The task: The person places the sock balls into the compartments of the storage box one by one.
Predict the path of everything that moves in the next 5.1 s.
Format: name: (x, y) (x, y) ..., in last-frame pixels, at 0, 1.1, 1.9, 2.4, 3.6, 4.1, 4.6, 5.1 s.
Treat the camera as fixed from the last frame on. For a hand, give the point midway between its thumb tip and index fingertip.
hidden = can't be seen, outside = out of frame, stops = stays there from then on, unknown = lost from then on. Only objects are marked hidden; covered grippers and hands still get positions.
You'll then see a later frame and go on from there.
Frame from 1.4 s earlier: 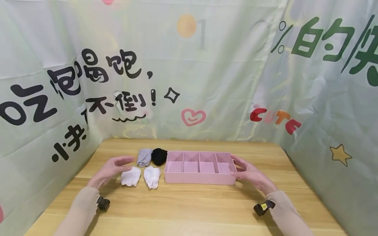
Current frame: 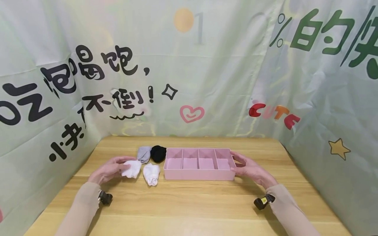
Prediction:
white sock ball: (132, 169) (140, 154) (146, 152) (153, 151) (168, 152) (171, 156) (173, 158) (171, 161)
left hand: (135, 164) (143, 152) (151, 148) (157, 148) (171, 152) (175, 154) (179, 156) (175, 153)

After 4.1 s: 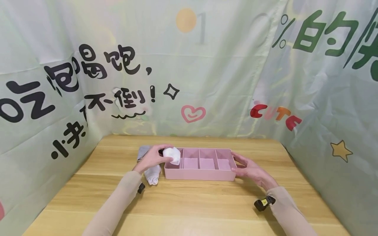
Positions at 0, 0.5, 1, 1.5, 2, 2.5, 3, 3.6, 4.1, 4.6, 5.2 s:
left hand: (176, 154) (180, 156) (176, 153) (165, 150) (154, 147) (147, 148) (149, 150) (149, 153) (144, 150) (146, 148) (152, 145)

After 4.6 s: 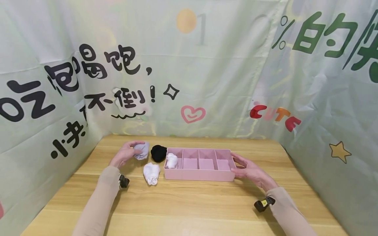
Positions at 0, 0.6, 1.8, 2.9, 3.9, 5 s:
gray sock ball: (141, 151) (147, 147) (164, 151) (179, 151) (186, 155) (188, 161)
left hand: (146, 148) (151, 145) (168, 148) (181, 151) (187, 154) (190, 159)

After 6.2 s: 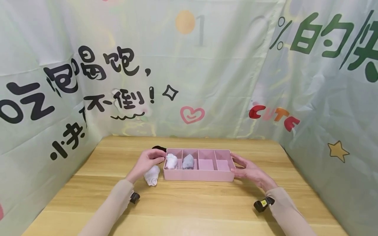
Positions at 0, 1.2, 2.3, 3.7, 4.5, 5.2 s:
white sock ball: (152, 176) (152, 176) (154, 175) (165, 159) (175, 155) (186, 155)
left hand: (168, 157) (155, 170) (157, 168) (166, 151) (178, 147) (189, 148)

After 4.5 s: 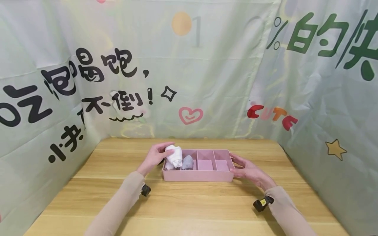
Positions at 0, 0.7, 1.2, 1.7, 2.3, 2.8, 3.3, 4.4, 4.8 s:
white sock ball: (174, 155) (185, 155) (192, 155) (197, 154) (204, 158) (205, 161) stops
left hand: (177, 148) (188, 148) (194, 149) (199, 147) (207, 151) (207, 152) (203, 149) (173, 146) (163, 146)

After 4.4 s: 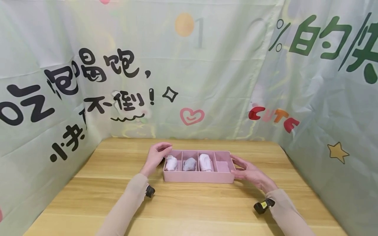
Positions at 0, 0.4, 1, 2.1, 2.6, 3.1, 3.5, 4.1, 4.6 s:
black sock ball: (158, 156) (158, 156) (158, 156) (156, 158) (155, 153) (157, 149) (159, 147) (169, 146) (180, 147)
left hand: (174, 147) (164, 147) (161, 148) (162, 155) (161, 149) (163, 145) (165, 143) (173, 142) (185, 143)

